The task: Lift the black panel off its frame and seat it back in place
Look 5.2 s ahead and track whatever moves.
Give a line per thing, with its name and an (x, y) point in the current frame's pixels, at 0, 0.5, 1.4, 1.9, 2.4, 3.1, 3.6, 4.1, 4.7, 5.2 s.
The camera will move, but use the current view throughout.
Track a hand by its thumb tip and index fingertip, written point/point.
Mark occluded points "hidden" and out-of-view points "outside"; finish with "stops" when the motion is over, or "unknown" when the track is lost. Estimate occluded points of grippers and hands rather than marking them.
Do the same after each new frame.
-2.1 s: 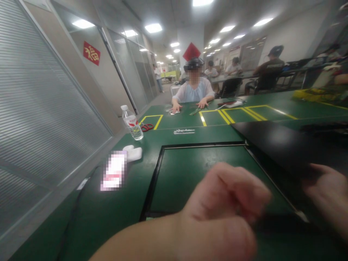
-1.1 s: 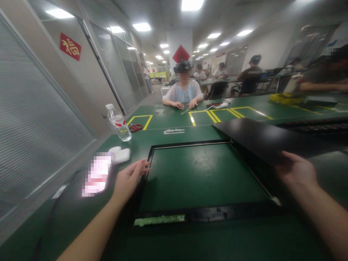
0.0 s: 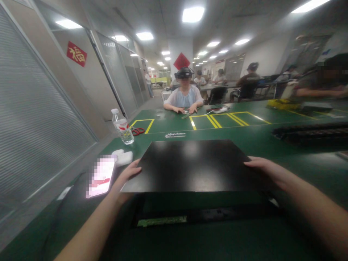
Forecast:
flat black display panel: (193, 164) (182, 165) (192, 172) (193, 174) (193, 174) (193, 174) (195, 174) (194, 175) (194, 174) (195, 172)
left hand: (144, 168)/(147, 159) (135, 165)/(136, 156) (151, 175)/(146, 167) (153, 176)/(148, 168) (153, 176)/(148, 167) (153, 176)/(150, 167) (152, 175)/(150, 166) (151, 176)/(150, 165) (152, 175)/(150, 165) (154, 174)/(151, 165)
right hand: (242, 164)/(233, 159) (242, 162)/(238, 158) (250, 161)/(247, 160) (250, 163)/(247, 162) (250, 163)/(247, 163) (250, 163)/(246, 164) (249, 164)/(244, 164) stops

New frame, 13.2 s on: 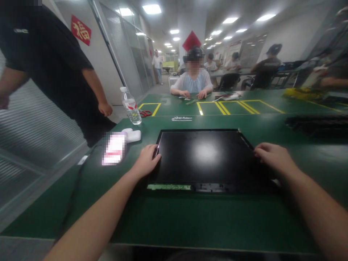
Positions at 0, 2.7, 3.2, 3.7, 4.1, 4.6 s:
flat black display panel: (204, 155) (199, 157) (199, 157) (199, 157) (199, 156) (196, 155)
left hand: (159, 154)/(158, 147) (150, 153)/(151, 147) (150, 154)/(151, 148) (150, 154)/(151, 153) (151, 152)/(151, 159) (147, 151)/(146, 155)

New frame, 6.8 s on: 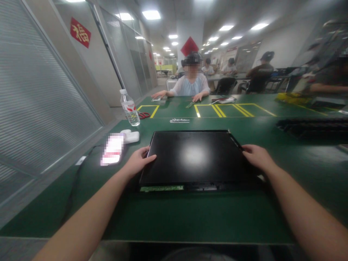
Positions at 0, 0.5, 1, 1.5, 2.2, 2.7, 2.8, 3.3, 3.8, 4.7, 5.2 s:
flat black display panel: (194, 154) (194, 153) (192, 154) (193, 150) (199, 141) (199, 144) (199, 146) stops
left hand: (160, 156)/(156, 150) (157, 153)/(156, 145) (156, 149)/(155, 142) (154, 148)/(152, 138) (154, 147)/(146, 136) (156, 147)/(149, 136) (157, 147)/(150, 136) (160, 158)/(152, 135) (161, 160)/(157, 137) stops
right hand: (243, 152)/(238, 149) (238, 148)/(238, 144) (240, 143)/(239, 139) (239, 145)/(237, 145) (245, 140)/(246, 128) (241, 144)/(243, 132) (240, 144)/(242, 134) (239, 150)/(238, 136) (239, 149)/(239, 137) stops

